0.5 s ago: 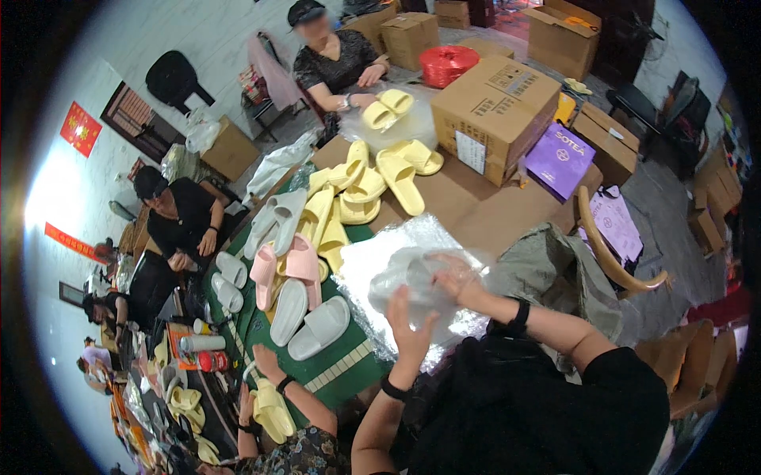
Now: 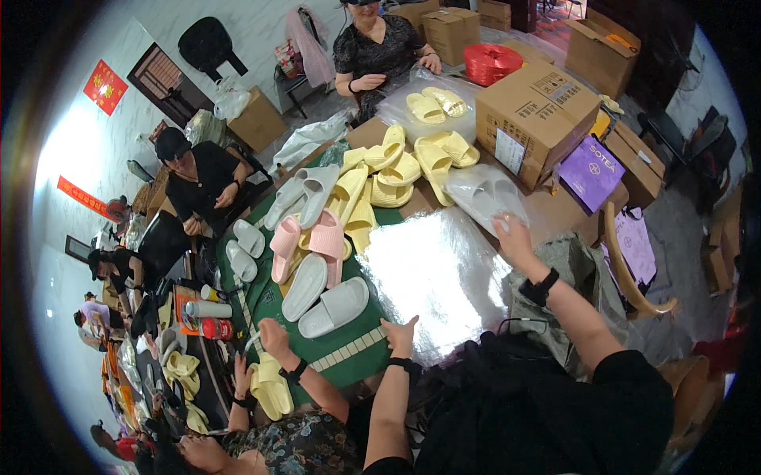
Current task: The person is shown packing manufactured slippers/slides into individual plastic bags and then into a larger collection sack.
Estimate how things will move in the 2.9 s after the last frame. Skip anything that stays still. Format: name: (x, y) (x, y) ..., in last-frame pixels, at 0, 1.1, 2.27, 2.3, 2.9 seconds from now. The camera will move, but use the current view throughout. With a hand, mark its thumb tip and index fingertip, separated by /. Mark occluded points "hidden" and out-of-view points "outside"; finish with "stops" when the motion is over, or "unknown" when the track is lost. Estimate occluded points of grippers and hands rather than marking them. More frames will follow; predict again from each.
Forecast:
pair of gray ribbed slippers: (322, 299) (322, 299) (328, 280) (332, 277) (404, 285)
left hand: (418, 317)/(380, 320) (346, 316)/(320, 322) (312, 311)/(308, 304) (317, 310)/(312, 301) (367, 306)/(372, 288)
right hand: (494, 224)/(496, 219) (464, 336)/(452, 322) stops

